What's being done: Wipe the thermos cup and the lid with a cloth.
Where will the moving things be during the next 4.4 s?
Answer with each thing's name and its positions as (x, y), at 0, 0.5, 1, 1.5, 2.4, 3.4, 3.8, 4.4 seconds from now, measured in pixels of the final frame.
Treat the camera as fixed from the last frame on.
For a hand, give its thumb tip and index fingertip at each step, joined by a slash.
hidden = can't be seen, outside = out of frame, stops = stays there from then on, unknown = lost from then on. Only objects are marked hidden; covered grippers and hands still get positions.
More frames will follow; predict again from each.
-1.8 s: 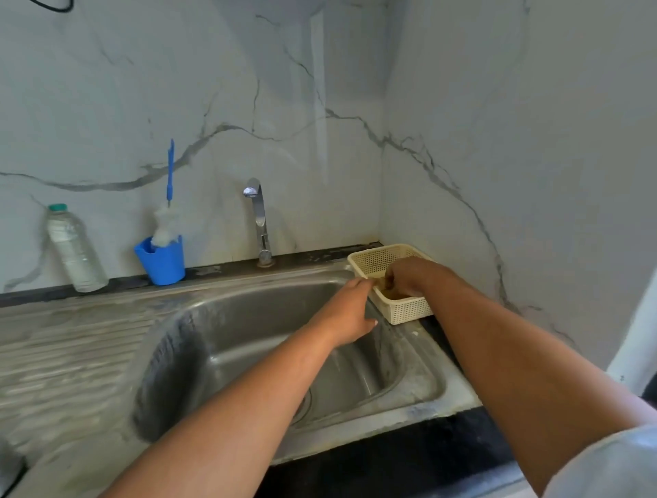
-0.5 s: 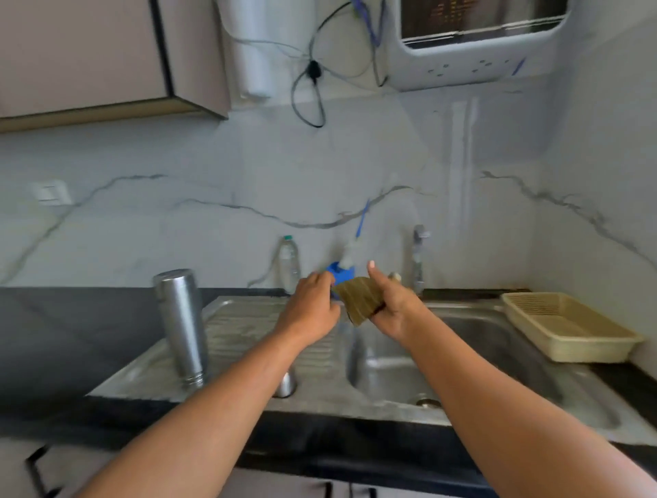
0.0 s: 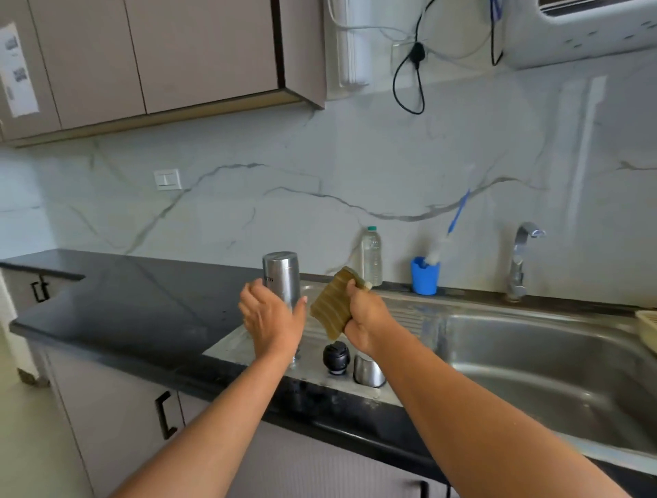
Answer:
tan striped cloth: (335, 303) (326, 298) (473, 269) (559, 323) (500, 319) (538, 346) (529, 336) (519, 329)
stainless steel thermos flask: (281, 298) (297, 282) (432, 239) (469, 293) (443, 300) (494, 285) (466, 285) (458, 294)
left hand: (306, 301)/(260, 284) (317, 286)/(292, 273) (444, 223)/(426, 223) (464, 267)/(456, 278) (465, 285)/(444, 302) (521, 291)/(492, 283) (490, 281)/(465, 280) (486, 286)/(462, 295)
right hand: (347, 284)/(337, 289) (334, 279)/(318, 285) (482, 248)/(459, 242) (596, 301)/(553, 301) (497, 337)/(489, 313) (535, 327)/(508, 326) (528, 308)/(521, 299) (505, 322)/(511, 301)

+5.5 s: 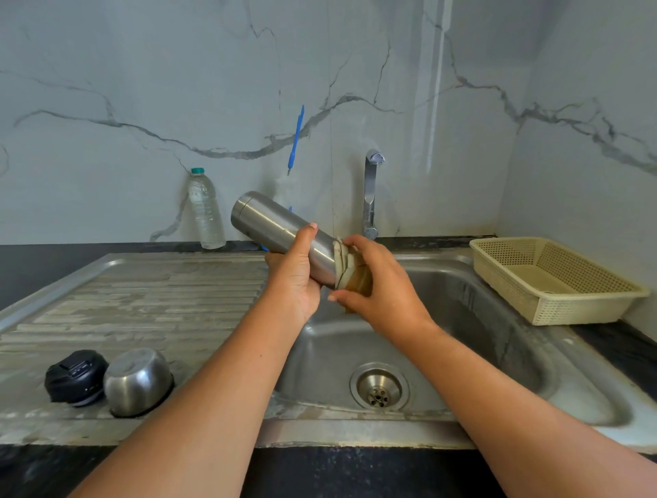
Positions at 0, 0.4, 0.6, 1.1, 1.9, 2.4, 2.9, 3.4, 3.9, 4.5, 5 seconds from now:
tan striped cloth: (351, 270) (354, 274) (362, 312) (361, 302) (366, 281) (360, 294) (344, 301) (344, 320) (383, 275) (387, 262) (354, 287)
stainless steel thermos flask: (288, 238) (297, 232) (307, 225) (303, 224) (283, 257) (260, 250) (266, 248) (269, 250) (257, 235) (300, 237) (305, 241)
left hand: (320, 227)/(303, 234) (329, 229)/(309, 231) (336, 227)/(322, 223) (330, 221)/(316, 223) (297, 230)/(296, 244) (276, 228)/(257, 247) (281, 226)/(266, 244) (289, 232)/(268, 250) (272, 214)/(254, 233) (320, 223)/(291, 224) (325, 228)/(319, 242)
right hand: (329, 296)/(342, 240) (341, 298)/(356, 266) (334, 306)/(337, 297) (332, 304)/(337, 282) (346, 288)/(357, 258) (369, 253)/(351, 265) (335, 287)/(338, 275) (339, 293)/(337, 284) (398, 257)/(384, 255) (406, 240)/(382, 237) (358, 273)/(338, 247)

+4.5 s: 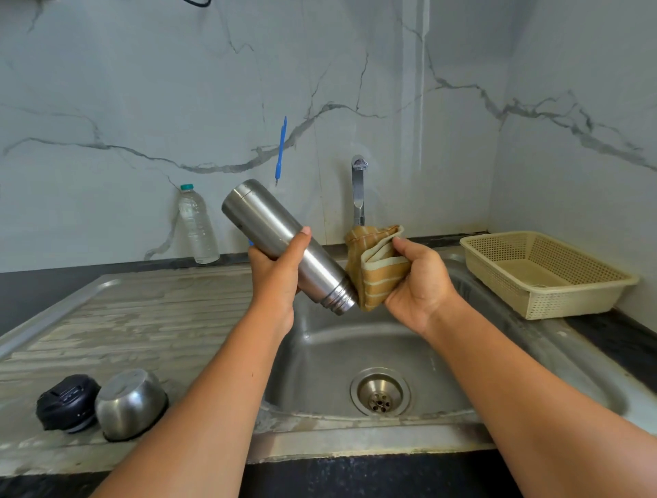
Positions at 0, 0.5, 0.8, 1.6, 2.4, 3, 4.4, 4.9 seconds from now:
tan striped cloth: (376, 266) (344, 293) (341, 288) (352, 269) (348, 275) (325, 275) (376, 263) (373, 268)
stainless steel thermos flask: (288, 246) (294, 250) (296, 251) (319, 254) (315, 263) (286, 246) (318, 241) (334, 272)
left hand: (307, 232)/(279, 235) (313, 236)/(308, 250) (314, 239)/(309, 249) (319, 230)/(331, 235) (305, 220)/(328, 228) (298, 222)/(281, 243) (349, 248)/(324, 232) (347, 230)/(332, 228)
right hand: (393, 243)/(370, 241) (347, 279)/(326, 254) (338, 282)/(357, 235) (336, 282)/(328, 289) (342, 302)/(308, 308) (325, 325)/(339, 247) (388, 246)/(350, 246) (357, 245)/(338, 267)

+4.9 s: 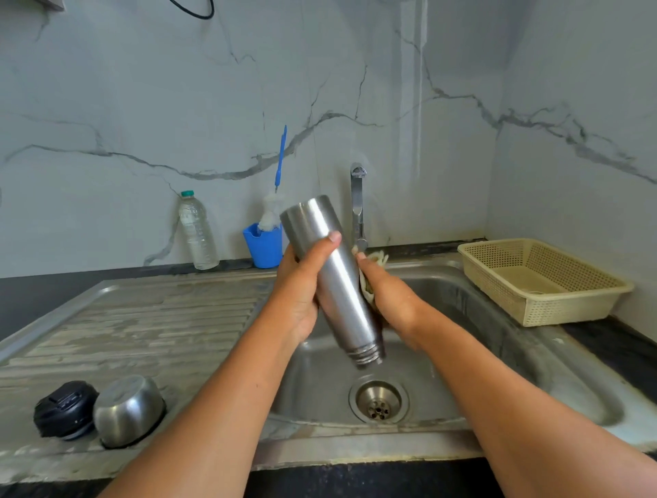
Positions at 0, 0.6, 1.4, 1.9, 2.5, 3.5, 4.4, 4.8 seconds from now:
tan striped cloth: (372, 275) (376, 266) (456, 258) (426, 264) (383, 237) (390, 225) (386, 246) (353, 268)
stainless steel thermos flask: (333, 279) (334, 235) (402, 251) (413, 238) (368, 233) (370, 209) (362, 240) (307, 237)
left hand: (346, 237)/(331, 235) (326, 232)/(313, 222) (388, 301)/(363, 247) (367, 262)/(380, 279) (370, 280)/(336, 240) (379, 261)/(329, 222) (362, 247)/(362, 250) (329, 227)/(328, 233)
right hand: (355, 252)/(337, 274) (400, 247)/(360, 243) (430, 222)/(411, 234) (467, 236)/(395, 229) (378, 230)/(380, 223) (390, 220)/(357, 225) (372, 234)/(366, 234) (351, 252)/(339, 256)

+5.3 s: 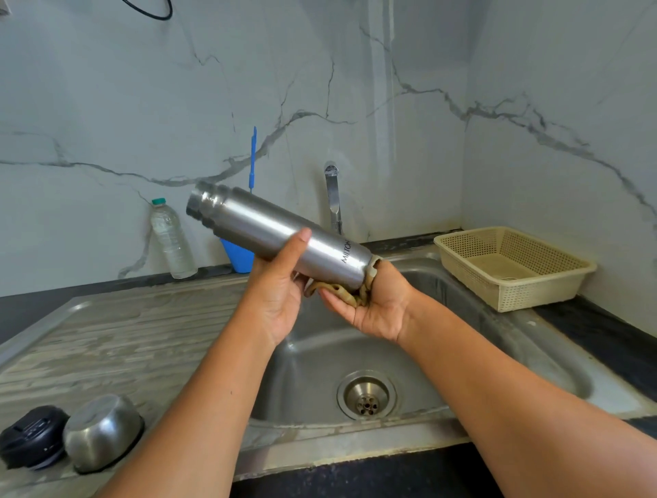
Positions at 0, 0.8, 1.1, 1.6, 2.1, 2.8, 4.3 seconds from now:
tan striped cloth: (352, 291) (359, 250) (374, 257) (363, 271) (366, 266) (358, 267) (343, 279)
stainless steel thermos flask: (281, 236) (289, 251) (291, 248) (307, 258) (294, 260) (285, 258) (288, 248)
left hand: (311, 235)/(298, 229) (327, 258)/(308, 242) (317, 250)/(304, 235) (346, 291)/(326, 265) (316, 259)/(301, 249) (324, 277)/(304, 258) (328, 264)/(307, 251)
right hand: (348, 259)/(325, 276) (353, 250)/(332, 253) (356, 245)/(342, 250) (353, 286)/(335, 276) (349, 261)/(332, 267) (361, 271)/(347, 260) (348, 272)/(328, 272)

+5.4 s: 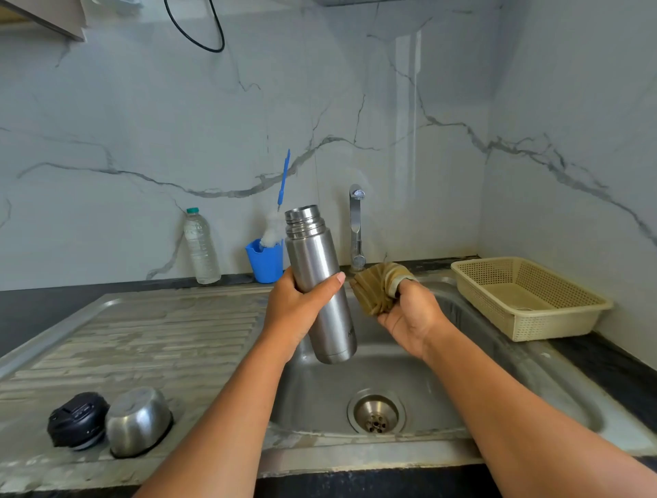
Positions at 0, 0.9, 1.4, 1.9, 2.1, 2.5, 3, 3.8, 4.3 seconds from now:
tan striped cloth: (379, 286) (195, 294) (116, 341) (141, 345) (142, 346) (144, 344) (159, 348) (319, 283) (343, 284)
stainless steel thermos flask: (320, 284) (52, 260) outside outside stops
black thermos stopper lid: (78, 420) (78, 420) (78, 420) (78, 420) (78, 420) (78, 420) (88, 417) (279, 277) (311, 282)
left hand: (341, 276)/(324, 264) (94, 242)/(50, 239) outside (20, 337)/outside (26, 337)/outside (10, 361)/outside (74, 452)/(109, 378) (282, 276)/(271, 272) (310, 274)/(310, 268)
right hand: (384, 289)/(370, 279) (186, 301)/(176, 291) (111, 349)/(99, 339) (141, 350)/(125, 350) (139, 351)/(126, 348) (137, 347)/(126, 344) (154, 356)/(145, 351) (310, 287)/(301, 269) (338, 278)/(337, 259)

